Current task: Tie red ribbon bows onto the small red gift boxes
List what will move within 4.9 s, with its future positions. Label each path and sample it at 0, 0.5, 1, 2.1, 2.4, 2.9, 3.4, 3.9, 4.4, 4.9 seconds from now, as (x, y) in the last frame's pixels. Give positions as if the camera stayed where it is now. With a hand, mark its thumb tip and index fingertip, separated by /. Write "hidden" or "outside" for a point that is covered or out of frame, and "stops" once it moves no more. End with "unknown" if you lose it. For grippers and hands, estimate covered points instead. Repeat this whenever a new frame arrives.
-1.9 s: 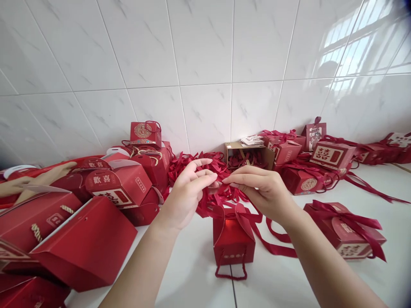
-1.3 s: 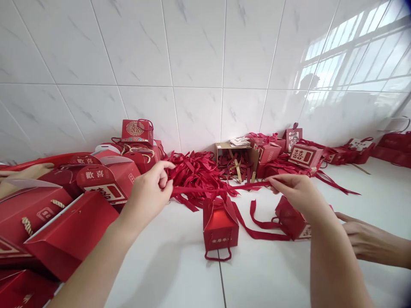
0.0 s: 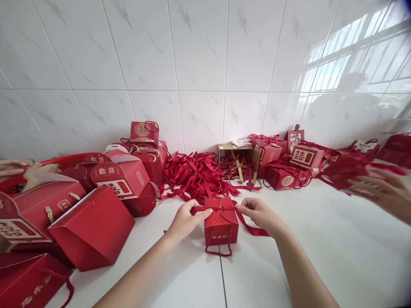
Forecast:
small red gift box with cord handles: (220, 223) (221, 223) (228, 226) (223, 225) (222, 226) (222, 226) (224, 225) (221, 229) (218, 231) (210, 237)
red satin ribbon: (220, 208) (222, 206) (234, 204) (216, 201) (214, 203) (217, 197) (217, 202) (217, 205) (215, 203) (214, 210)
left hand: (212, 208)/(199, 214) (209, 204)/(207, 201) (235, 213)/(232, 201) (209, 203)/(204, 211) (209, 201)/(200, 213) (225, 181)/(228, 176) (214, 202)/(214, 205) (214, 205)/(211, 208) (210, 201)/(205, 195) (209, 210)/(210, 211)
right hand: (234, 204)/(246, 213) (239, 194)/(245, 220) (242, 199)/(244, 212) (223, 198)/(223, 205) (219, 200)/(219, 205) (220, 201)/(226, 215) (221, 198)/(228, 201) (219, 207)/(216, 206) (217, 204)/(213, 212) (221, 202)/(214, 208)

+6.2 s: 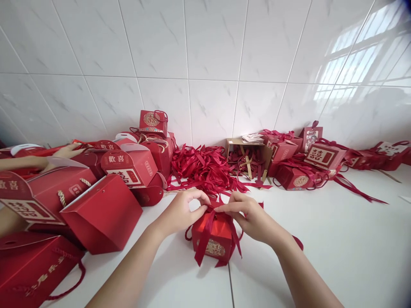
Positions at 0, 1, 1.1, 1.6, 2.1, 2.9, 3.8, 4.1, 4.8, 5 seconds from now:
red satin ribbon: (213, 210) (211, 222) (211, 222) (212, 221) (218, 210) stops
left hand: (205, 207)/(210, 206) (202, 222)/(205, 224) (204, 221)/(208, 227) (211, 214)/(205, 220) (221, 207)/(213, 215) (220, 213)/(209, 216) (222, 218)/(210, 220) (219, 208)/(206, 216) (220, 211)/(214, 216) (220, 212)/(212, 218)
right hand: (233, 211)/(214, 212) (228, 222)/(207, 228) (227, 221)/(208, 229) (227, 221)/(208, 228) (224, 206)/(226, 201) (226, 201)/(228, 209) (228, 194)/(235, 207) (228, 195)/(236, 209) stops

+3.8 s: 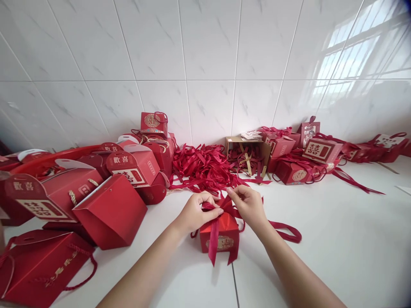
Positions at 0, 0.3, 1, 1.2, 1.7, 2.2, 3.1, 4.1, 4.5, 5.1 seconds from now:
small red gift box with cord handles: (219, 231) (217, 233) (217, 231) (217, 231) (217, 236) (215, 230) (251, 209) (349, 177) stops
red satin ribbon: (222, 207) (220, 207) (221, 206) (222, 205) (215, 208) (206, 209) (248, 185) (339, 176) stops
left hand: (222, 211)/(211, 213) (219, 202)/(207, 210) (220, 205)/(215, 210) (221, 206)/(213, 211) (210, 188)/(215, 199) (202, 183)/(211, 189) (204, 182)/(210, 186) (225, 229)/(228, 218) (226, 231)/(227, 218) (220, 218)/(225, 208)
right hand: (228, 189)/(234, 201) (228, 189)/(235, 203) (229, 191)/(237, 203) (228, 192)/(237, 204) (214, 210)/(217, 204) (210, 217)/(219, 213) (259, 184)/(265, 193) (257, 165)/(264, 175) (222, 205)/(224, 203) (236, 180)/(234, 181)

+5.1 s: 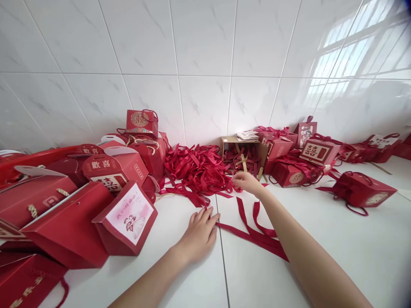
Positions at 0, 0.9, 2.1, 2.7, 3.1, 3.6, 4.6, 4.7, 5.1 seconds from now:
red gift box with pink couple picture: (126, 220) (126, 220) (126, 220) (126, 220) (128, 224) (146, 214) (218, 185) (218, 186) (222, 189)
gold handle strap: (243, 162) (245, 172) (225, 183) (200, 198) (187, 204) (221, 205) (204, 204) stops
long red satin ribbon: (250, 239) (250, 238) (225, 223) stops
left hand: (213, 229)/(220, 217) (211, 228)/(219, 217) (222, 202)/(237, 204) (219, 192)/(222, 199) (133, 198)/(133, 177) (152, 191)/(161, 175) (201, 156)/(202, 160) (202, 156)/(202, 162) (214, 169)/(216, 169)
right hand: (231, 185)/(229, 186) (244, 175)/(247, 173) (245, 198)/(236, 216) (232, 201)/(225, 215) (227, 213)/(220, 227) (234, 213)/(239, 218) (224, 173)/(222, 175) (223, 173)/(222, 176) (224, 176)/(222, 179)

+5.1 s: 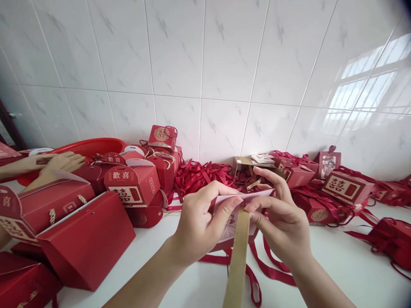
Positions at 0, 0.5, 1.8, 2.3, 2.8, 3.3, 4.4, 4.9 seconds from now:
red gift box with pink couple picture: (239, 218) (237, 221) (245, 212) (254, 220) (256, 211) (256, 212) (256, 218) (258, 219)
gold handle strap: (238, 258) (248, 258) (250, 257) (275, 254) (212, 199) (225, 204) (219, 220) (222, 226)
left hand: (238, 199)/(241, 200) (238, 202)/(242, 203) (240, 211)/(250, 211) (240, 215)/(250, 214) (227, 200)/(241, 199) (227, 202)/(235, 190) (240, 212)/(245, 210) (245, 219)/(249, 219)
right hand: (247, 208)/(246, 212) (250, 209)/(250, 213) (252, 214)/(254, 216) (254, 210)/(275, 190) (256, 202)/(276, 202) (248, 227)/(270, 232) (250, 229)/(272, 231) (252, 229)/(275, 228)

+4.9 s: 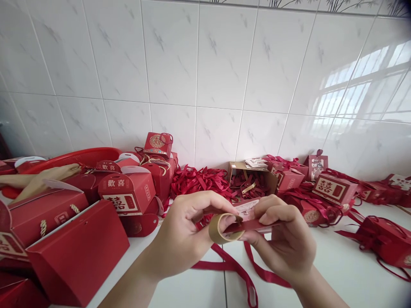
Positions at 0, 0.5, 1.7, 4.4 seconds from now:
red gift box with pink couple picture: (247, 219) (248, 219) (251, 229) outside
gold handle strap: (216, 228) (218, 228) (239, 258) hidden
left hand: (237, 221)/(241, 220) (236, 221)/(246, 224) (235, 234)/(249, 212) (195, 193)/(183, 173)
right hand: (244, 230)/(264, 228) (245, 229)/(265, 226) (250, 245)/(247, 228) (285, 176)/(296, 165)

